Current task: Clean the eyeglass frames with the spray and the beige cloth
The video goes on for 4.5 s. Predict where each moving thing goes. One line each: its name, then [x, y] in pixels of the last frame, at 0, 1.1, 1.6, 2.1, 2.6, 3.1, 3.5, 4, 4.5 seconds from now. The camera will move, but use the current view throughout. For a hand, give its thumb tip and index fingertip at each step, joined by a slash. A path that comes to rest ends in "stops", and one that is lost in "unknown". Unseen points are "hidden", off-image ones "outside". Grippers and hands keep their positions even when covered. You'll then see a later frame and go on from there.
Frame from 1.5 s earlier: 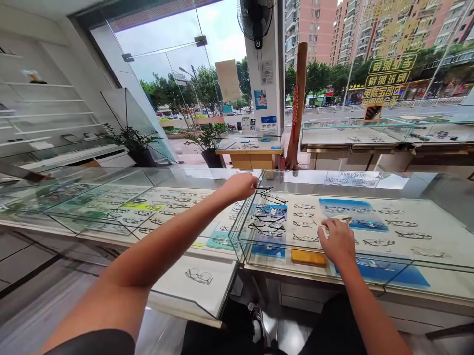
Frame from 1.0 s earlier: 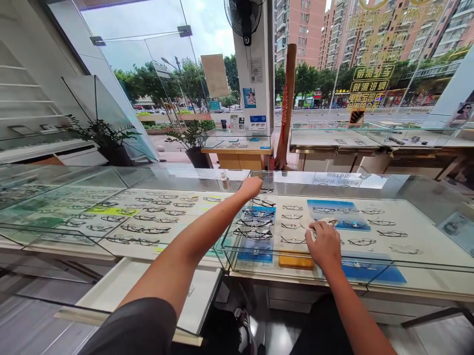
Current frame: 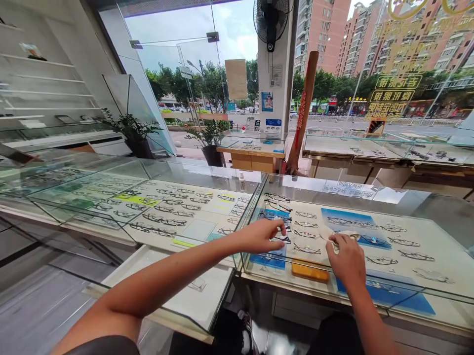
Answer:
dark thin eyeglass frames: [278, 197] [278, 197] [278, 197] [278, 197] [278, 197] [278, 197] [278, 197] [287, 195] [286, 195]
left hand: [281, 246]/[282, 238] [226, 208]/[227, 201] [230, 205]/[230, 201] [229, 210]/[227, 201] [211, 253]/[210, 242] [187, 271]/[183, 270] [268, 200]/[274, 199] [287, 198]/[286, 194] [281, 191]/[281, 190]

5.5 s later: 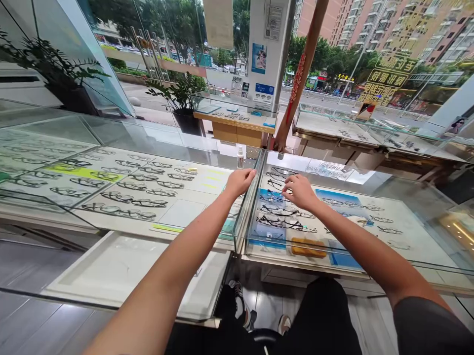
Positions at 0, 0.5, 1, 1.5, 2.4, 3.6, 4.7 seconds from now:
black round eyeglass frames: [277, 221] [277, 221] [277, 221] [274, 216] [285, 194] [286, 169] [287, 168]
left hand: [255, 171]/[250, 182] [255, 171]/[248, 182] [255, 172]/[248, 182] [253, 171]/[248, 182] [254, 171]/[248, 182] [289, 174]/[282, 177] [292, 170]/[282, 173]
right hand: [283, 193]/[283, 195] [282, 186]/[283, 187] [280, 226]/[284, 222] [283, 216]/[284, 218] [295, 188]/[296, 190] [289, 172]/[282, 172] [292, 167]/[290, 171]

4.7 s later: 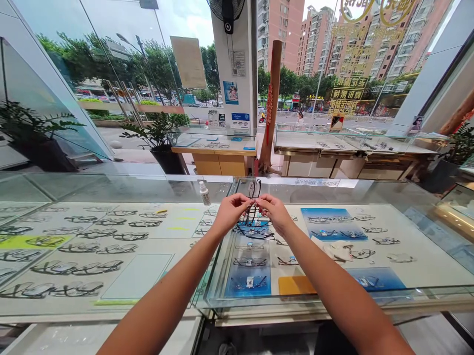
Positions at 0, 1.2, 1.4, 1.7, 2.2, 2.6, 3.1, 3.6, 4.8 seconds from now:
black round eyeglass frames: [253, 200] [257, 200] [260, 203] [260, 207] [263, 193] [274, 189] [277, 186] [272, 190] [253, 205]
small white spray bottle: [204, 193] [204, 193] [204, 193] [204, 193] [204, 193] [204, 193] [204, 193] [212, 188] [237, 208]
left hand: [257, 203]/[249, 207] [254, 199]/[252, 201] [244, 194]/[244, 196] [231, 189]/[234, 189] [253, 204]/[258, 199] [256, 204]/[256, 202] [211, 191]/[191, 178] [223, 192]/[221, 191] [245, 195]/[243, 208]
right hand: [256, 200]/[257, 204] [257, 202]/[257, 204] [260, 202]/[259, 205] [261, 207]/[262, 210] [266, 196]/[267, 198] [272, 192]/[271, 193] [275, 189]/[275, 190] [267, 192]/[269, 193] [249, 208]/[248, 212]

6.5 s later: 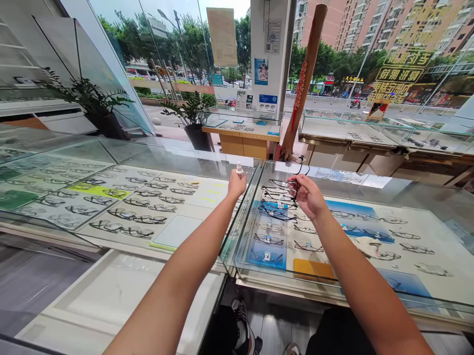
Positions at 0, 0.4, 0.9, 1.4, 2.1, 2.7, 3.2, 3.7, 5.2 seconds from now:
black round eyeglass frames: [298, 180] [300, 180] [352, 167] outside [348, 188] [311, 174] [304, 177] [312, 177] [323, 175]
beige cleaning cloth: [370, 247] [370, 247] [370, 247] [370, 247] [302, 217] [278, 185] [281, 190] [290, 198] [308, 203]
shallow white drawer: [133, 302] [133, 302] [133, 302] [133, 302] [133, 302] [133, 302] [133, 302] [133, 302] [156, 287]
left hand: [245, 177]/[242, 172] [242, 178]/[238, 174] [243, 171]/[225, 160] [336, 223]/[339, 220] [299, 195]/[297, 196] [283, 176]/[283, 170] [287, 179]/[284, 178] [291, 184]/[289, 179] [172, 242]/[126, 252]
right hand: [296, 176]/[295, 180] [297, 175]/[297, 179] [357, 161]/[349, 165] outside [349, 182]/[342, 183] [312, 171]/[309, 174] [301, 177]/[297, 179] [310, 176]/[307, 176] [326, 173]/[321, 174]

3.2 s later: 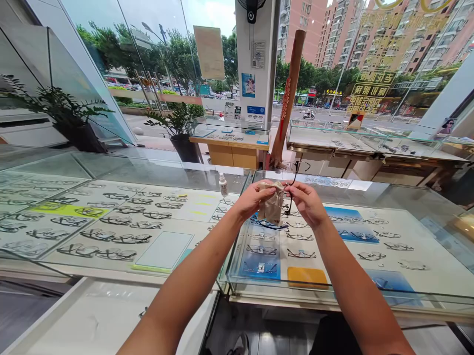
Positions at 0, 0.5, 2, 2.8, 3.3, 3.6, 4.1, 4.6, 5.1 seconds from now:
black round eyeglass frames: [293, 187] [300, 187] [310, 184] [312, 186] [308, 185] [306, 182] [300, 185] stops
beige cleaning cloth: [272, 202] [280, 208] [296, 210] [298, 214] [291, 203] [284, 203] [285, 208] stops
shallow white drawer: [118, 319] [118, 319] [139, 318] hidden hidden hidden hidden hidden hidden
left hand: [277, 189]/[274, 188] [281, 195]/[279, 189] [159, 262]/[107, 278] [288, 206]/[282, 189] [285, 188]/[285, 186] [282, 186]/[278, 188] [287, 192]/[276, 194] [288, 194]/[283, 195] [288, 192]/[279, 190]
right hand: [289, 187]/[286, 189] [298, 186]/[295, 185] [312, 182]/[308, 183] [312, 185]/[308, 186] [305, 183]/[302, 184] [303, 183]/[301, 185] [298, 183]/[296, 184] [296, 184]/[294, 186] [295, 185]/[292, 186]

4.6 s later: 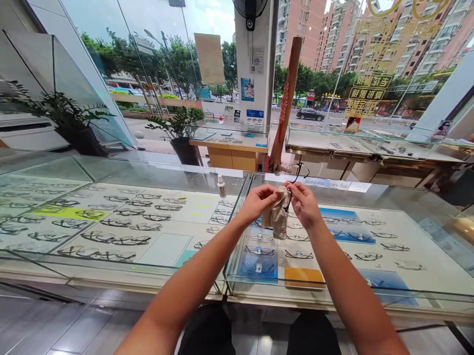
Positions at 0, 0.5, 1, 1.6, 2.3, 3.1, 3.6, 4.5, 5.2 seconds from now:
beige cleaning cloth: [277, 211] [277, 211] [277, 210] [280, 219] [277, 222] [282, 216] [283, 220] stops
left hand: [283, 195]/[278, 197] [283, 194]/[275, 192] [286, 196]/[281, 191] [285, 199]/[284, 203] [287, 200]/[268, 194] [287, 198]/[275, 197] [282, 191]/[276, 191] [280, 191]/[274, 193] [284, 194]/[285, 206]

